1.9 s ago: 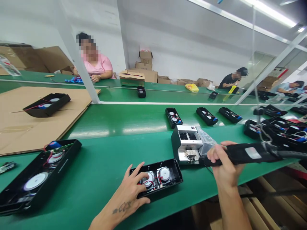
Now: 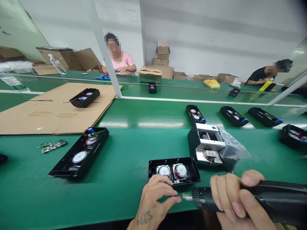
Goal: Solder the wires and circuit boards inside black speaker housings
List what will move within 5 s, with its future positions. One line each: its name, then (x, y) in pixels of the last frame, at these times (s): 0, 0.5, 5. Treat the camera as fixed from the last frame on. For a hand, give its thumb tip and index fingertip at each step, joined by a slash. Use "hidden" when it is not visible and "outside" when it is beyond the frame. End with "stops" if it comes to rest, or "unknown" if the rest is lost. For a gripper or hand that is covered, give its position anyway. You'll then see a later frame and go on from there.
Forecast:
black electric screwdriver: (252, 199) (240, 189) (222, 150)
black speaker housing: (174, 172) (172, 174) (171, 111)
black speaker housing: (82, 153) (82, 153) (119, 143)
left hand: (182, 198)/(178, 196) (164, 192)/(163, 185) (122, 163)/(130, 155)
right hand: (241, 187)/(245, 185) (211, 175)/(214, 173) unknown

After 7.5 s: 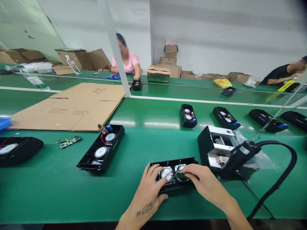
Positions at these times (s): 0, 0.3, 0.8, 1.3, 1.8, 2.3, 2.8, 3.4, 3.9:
black electric screwdriver: (240, 158) (240, 158) (240, 158) (240, 158) (240, 158) (240, 158) (240, 158) (240, 158) (265, 169)
black speaker housing: (175, 174) (175, 174) (176, 176) (176, 175) (174, 165) (175, 166) (175, 165) (177, 177) (175, 177)
small green circuit board: (182, 176) hidden hidden hidden hidden hidden hidden (178, 187) (178, 187)
left hand: (162, 192)/(167, 183) (161, 191)/(167, 181) (163, 191)/(168, 188) (165, 192)/(170, 185) (168, 176)/(160, 169) (168, 178)/(160, 170) (169, 177)/(162, 171) (165, 189)/(165, 190) (164, 188)/(165, 187)
right hand: (186, 174)/(177, 177) (182, 182)/(172, 187) (183, 194)/(171, 192) (179, 188)/(168, 185) (172, 174)/(170, 170) (170, 177)/(166, 169) (171, 174)/(166, 169) (238, 159)/(252, 152) (239, 158)/(245, 161)

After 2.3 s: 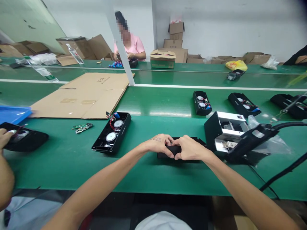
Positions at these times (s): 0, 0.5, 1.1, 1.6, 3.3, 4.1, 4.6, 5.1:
black electric screwdriver: (252, 142) (252, 142) (252, 142) (281, 151) (219, 159) (300, 171) (276, 137) (303, 179)
black speaker housing: (180, 149) (181, 148) (182, 159) (180, 159) (184, 159) (182, 159) stops
left hand: (174, 159)/(167, 152) (175, 159)/(168, 153) (171, 169)/(171, 170) (171, 168)/(172, 167) (182, 169)/(182, 168) (174, 171)/(174, 169) (186, 173)/(187, 167) (190, 171)/(185, 169)
right hand: (176, 158)/(172, 152) (176, 157)/(172, 152) (248, 143)/(265, 136) (250, 141)/(257, 145) (186, 158)/(192, 155) (244, 152)/(249, 152) (246, 133)/(254, 136) (257, 164)/(262, 162)

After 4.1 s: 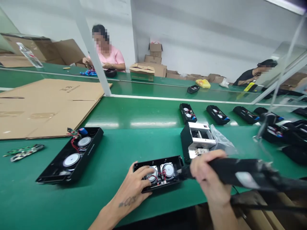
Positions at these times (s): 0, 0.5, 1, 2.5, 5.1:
black electric screwdriver: (230, 172) (224, 144) (235, 178) (229, 180) (210, 149)
black speaker housing: (159, 174) (160, 173) (160, 172) (161, 173) (168, 112)
black speaker housing: (72, 156) (72, 156) (72, 156) (72, 156) (150, 175)
left hand: (152, 189)/(151, 187) (163, 189)/(164, 182) (167, 187)/(162, 185) (142, 177)/(153, 175) (139, 176)/(145, 167)
right hand: (201, 161)/(205, 161) (207, 141)/(213, 144) (212, 170)/(215, 167) (216, 168)/(218, 167) unknown

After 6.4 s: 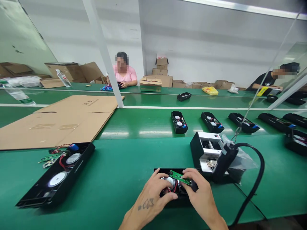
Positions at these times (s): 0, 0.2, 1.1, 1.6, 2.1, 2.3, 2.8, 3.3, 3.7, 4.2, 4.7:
black electric screwdriver: (224, 162) (224, 162) (224, 162) (224, 162) (224, 162) (224, 162) (224, 162) (224, 162) (224, 162) (234, 169) (246, 154)
black speaker housing: (177, 186) (177, 186) (180, 184) (181, 182) (180, 174) (176, 175) (177, 178) (178, 176) (180, 187) stops
small green circuit board: (180, 178) (178, 185) hidden hidden hidden hidden hidden hidden (180, 199) stops
left hand: (176, 195)/(174, 190) (177, 196)/(175, 196) (168, 214)/(167, 198) (169, 203)/(169, 200) (170, 198)/(170, 188) (170, 192)/(172, 172) (171, 190)/(171, 174) (170, 189)/(170, 177) (168, 205)/(168, 203) stops
right hand: (185, 181)/(183, 181) (181, 191)/(177, 179) (182, 197)/(173, 201) (183, 202)/(171, 202) (179, 193)/(170, 186) (176, 188)/(171, 182) (172, 188)/(171, 183) (172, 187)/(170, 182) (230, 170)/(242, 162) (220, 166)/(224, 165) (221, 150)/(227, 149)

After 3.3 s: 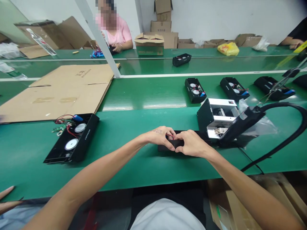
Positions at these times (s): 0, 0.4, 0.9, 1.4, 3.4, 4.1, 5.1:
black electric screwdriver: (241, 125) (241, 125) (248, 135) (272, 117) (217, 165) (259, 120) (281, 161)
black speaker housing: (182, 141) (183, 152) (181, 150) stops
left hand: (174, 152)/(173, 142) (172, 163)/(172, 162) (171, 161)/(170, 161) (172, 162)/(172, 161) (175, 161)/(176, 162) (188, 164)/(187, 157) (189, 162)/(186, 160)
right hand: (175, 150)/(174, 146) (243, 136)/(261, 127) (231, 132)/(235, 131) (237, 115)/(245, 114) (190, 157)/(195, 153) (232, 121)/(237, 122) (242, 151)/(244, 150)

